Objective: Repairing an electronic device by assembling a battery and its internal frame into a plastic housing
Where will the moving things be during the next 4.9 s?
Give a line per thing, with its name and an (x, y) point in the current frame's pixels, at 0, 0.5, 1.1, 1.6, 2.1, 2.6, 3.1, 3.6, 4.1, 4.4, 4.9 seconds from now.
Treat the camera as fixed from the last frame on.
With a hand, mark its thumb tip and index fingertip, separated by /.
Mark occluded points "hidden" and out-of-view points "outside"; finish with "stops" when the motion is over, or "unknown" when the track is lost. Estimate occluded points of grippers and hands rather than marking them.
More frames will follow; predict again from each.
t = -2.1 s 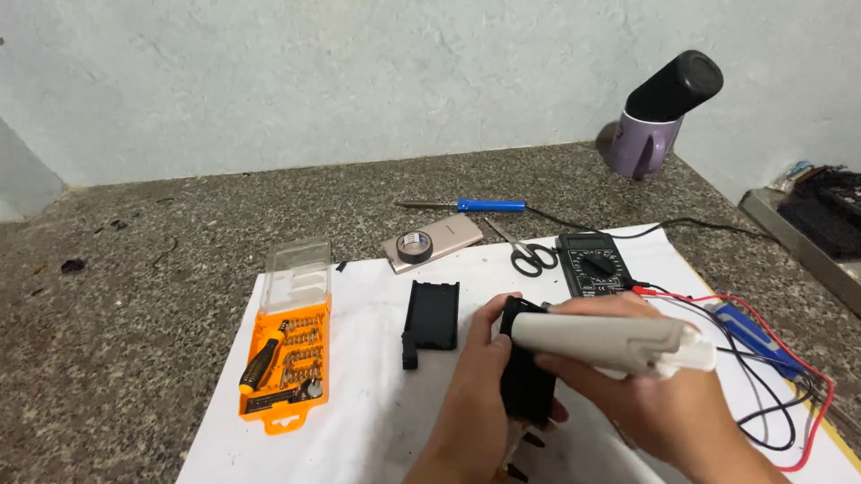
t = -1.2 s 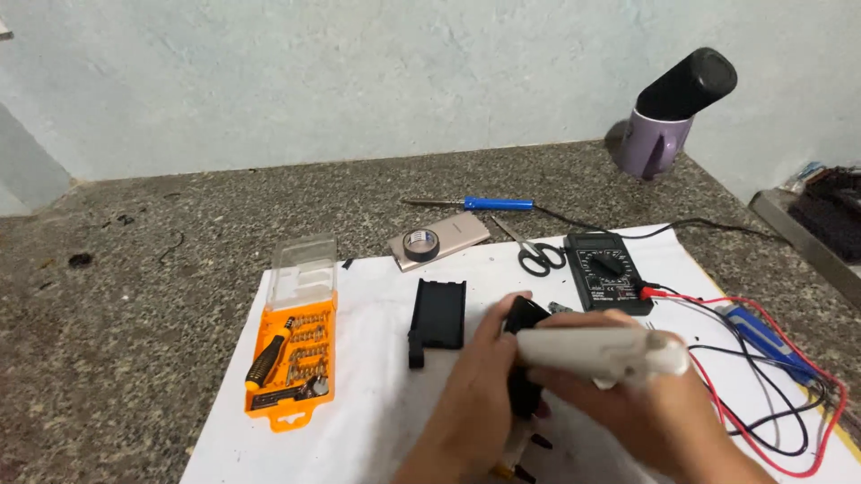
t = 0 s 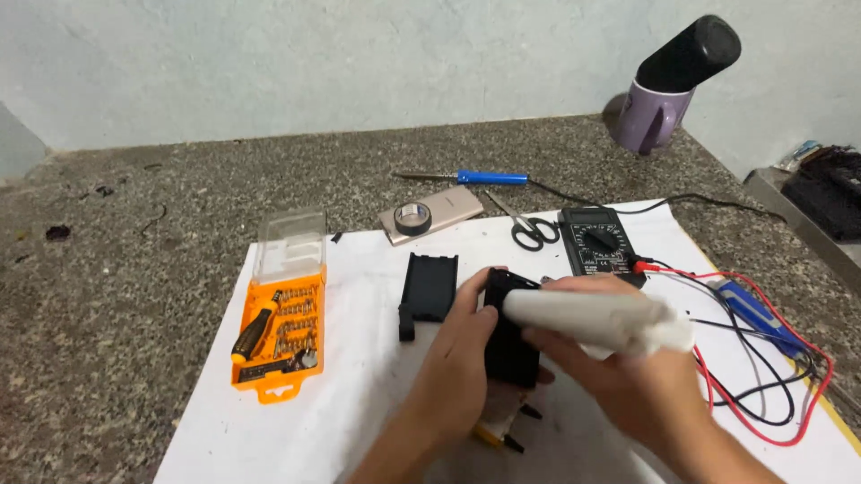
black plastic housing: (511, 332) (480, 310) (508, 339) (454, 301) (467, 315) (461, 316) (475, 321) (534, 343) (546, 350) (552, 355) (548, 394)
white and gray cleaning brush tool: (596, 317) (598, 310) (516, 288) (623, 301) (621, 364) (563, 341) (559, 293) (514, 274) stops
left hand: (485, 310)/(498, 271) (457, 296)/(467, 253) (490, 302)/(504, 305) (438, 271)/(465, 276) (451, 337)/(469, 301) (469, 325)/(479, 285) (505, 321)/(506, 288) (511, 375)/(547, 281) (591, 414)/(559, 296) (600, 431)/(569, 301) (490, 300)/(536, 318)
right hand: (532, 344)/(547, 301) (548, 332)/(548, 302) (569, 305)/(541, 287) (670, 232)/(646, 244) (604, 324)/(582, 313) (555, 371)/(509, 292) (570, 344)/(574, 245) (566, 321)/(548, 332) (573, 322)/(568, 332) (581, 328)/(585, 340) (565, 337)/(541, 328)

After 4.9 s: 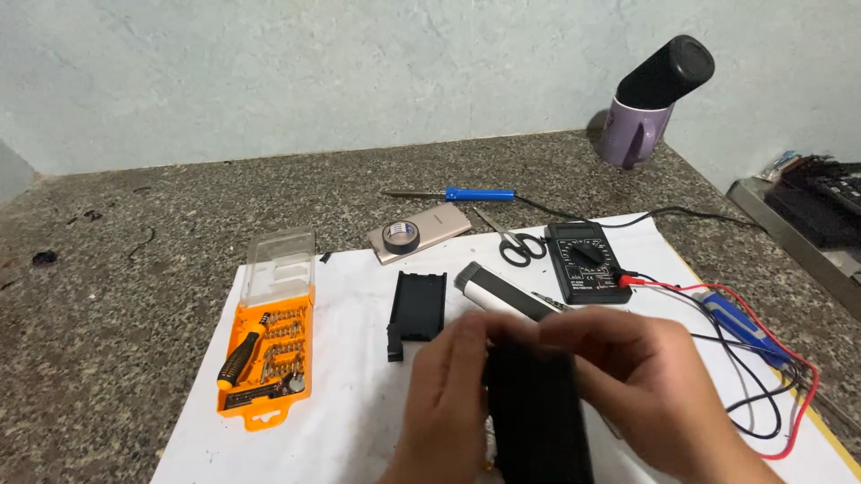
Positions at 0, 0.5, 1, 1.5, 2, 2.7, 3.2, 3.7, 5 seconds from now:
black plastic housing: (537, 410) (527, 360) (534, 350) (534, 357) (538, 356) (516, 314) (521, 321) (519, 350) (520, 385)
left hand: (476, 317)/(523, 334) (453, 313)/(475, 299) (492, 325)/(499, 304) (481, 313)/(507, 315) (480, 313)/(508, 299) (506, 334)/(498, 286) (512, 341)/(512, 293) (509, 340)/(506, 295) (509, 373)/(514, 297)
right hand: (553, 352)/(529, 343) (544, 349)/(534, 332) (545, 331)/(533, 321) (546, 339)/(514, 339) (550, 328)/(500, 311) (548, 328)/(528, 286) (553, 333)/(533, 300) (552, 327)/(525, 315) (545, 332)/(528, 332)

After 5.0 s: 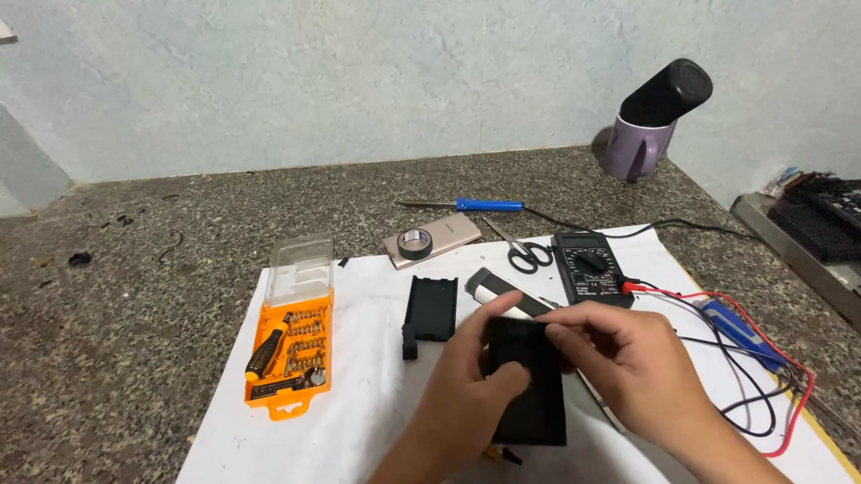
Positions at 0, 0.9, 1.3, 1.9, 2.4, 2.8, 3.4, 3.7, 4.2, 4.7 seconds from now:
black plastic housing: (529, 382) (526, 372) (405, 285) (401, 300) (472, 336) (489, 343) (473, 336) (473, 335) (470, 338) (516, 370)
small circuit board with USB ports: hidden (555, 304) (555, 304) (559, 310) (567, 291) (538, 317) (525, 322) (529, 322) (533, 319) (525, 327)
left hand: (519, 370)/(523, 300) (539, 367)/(543, 326) (424, 290)/(417, 265) (393, 271)/(392, 249) (443, 290)/(471, 263) (511, 321)/(480, 275) (500, 315)/(474, 275) (506, 319)/(478, 275) (503, 315)/(480, 282) (528, 338)/(528, 307)
right hand: (552, 333)/(537, 334) (555, 338)/(551, 340) (575, 311)/(579, 275) (568, 321)/(572, 294) (571, 310)/(572, 286) (544, 337)/(541, 311) (552, 334)/(542, 309) (556, 327)/(542, 308) (549, 337)/(542, 307) (546, 342)/(540, 319)

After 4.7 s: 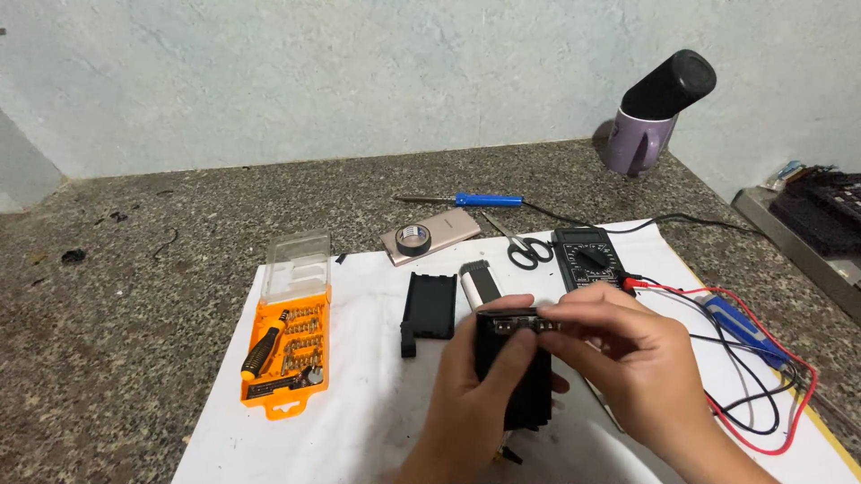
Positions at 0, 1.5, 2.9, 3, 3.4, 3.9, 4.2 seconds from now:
black plastic housing: (515, 368) (512, 363) (505, 352) (516, 363) (509, 359) (505, 358) (515, 363)
small circuit board with USB ports: (525, 325) (546, 326) (555, 329) (567, 335) (555, 330) (529, 330) (526, 324)
left hand: (527, 336)/(528, 305) (509, 337)/(524, 302) (528, 338)/(527, 307) (527, 346)/(534, 307) (539, 351)/(531, 314) (545, 353)/(516, 300) (524, 336)/(524, 307)
right hand: (546, 340)/(540, 317) (557, 342)/(575, 337) (535, 380)/(551, 313) (547, 366)/(562, 326) (563, 343)/(547, 321) (562, 333)/(558, 327) (555, 326)/(548, 330)

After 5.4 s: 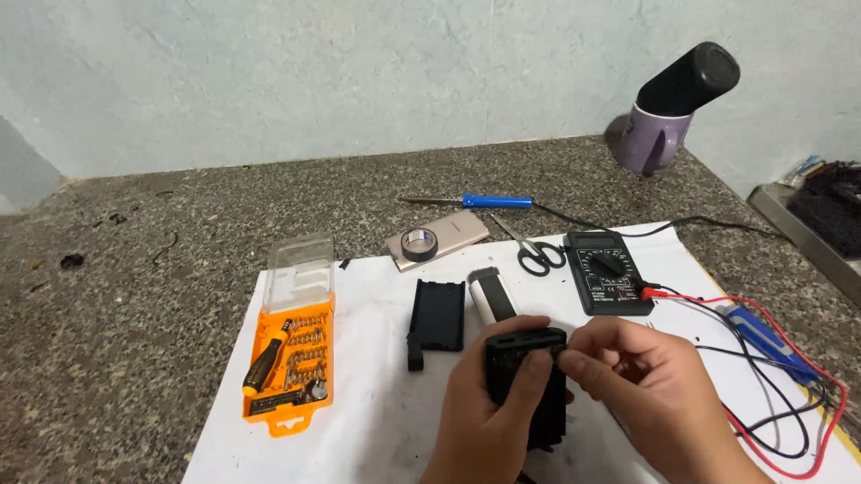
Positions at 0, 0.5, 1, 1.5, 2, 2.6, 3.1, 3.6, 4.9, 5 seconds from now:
black plastic housing: (529, 386) (536, 391) (534, 390) (544, 379) (560, 353) (557, 364) (551, 363) stops
left hand: (542, 354)/(547, 327) (546, 359)/(557, 335) (530, 353)/(553, 332) (529, 357)/(549, 321) (535, 365)/(541, 330) (537, 376)/(542, 342) (537, 373)/(540, 346) (538, 373)/(543, 343) stops
right hand: (562, 360)/(570, 370) (567, 360)/(576, 363) (562, 373)/(562, 335) (571, 358)/(561, 324) (569, 371)/(572, 331) (569, 387)/(569, 339) (576, 375)/(565, 347) (567, 376)/(557, 342) (576, 366)/(560, 336) (574, 369)/(560, 339)

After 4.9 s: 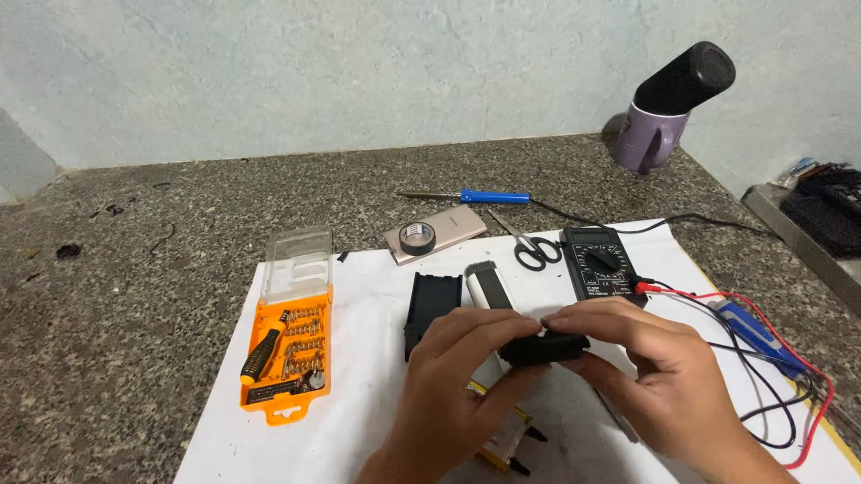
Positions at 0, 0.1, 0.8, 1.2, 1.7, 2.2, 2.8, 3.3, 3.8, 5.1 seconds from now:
black plastic housing: (543, 350) (542, 351) (544, 355) (547, 344) (550, 347) (456, 332) (451, 336) (437, 329) (434, 326) (441, 323)
small circuit board with USB ports: hidden hidden hidden hidden hidden (437, 287) (430, 290) (419, 286) stops
left hand: (530, 365)/(534, 328) (532, 362)/(535, 330) (530, 371)/(539, 332) (522, 360)/(538, 324) (520, 358)/(541, 326) (422, 293)/(466, 294) (440, 285)/(470, 297) (391, 281)/(431, 275) (383, 283)/(417, 272) (392, 296)/(421, 259)
right hand: (567, 357)/(552, 328) (565, 360)/(552, 331) (567, 365)/(554, 335) (570, 358)/(554, 323) (569, 359)/(557, 330) (570, 323)/(562, 277) (512, 395)/(512, 384) (543, 445)/(500, 369) outside/(481, 448) outside/(510, 412)

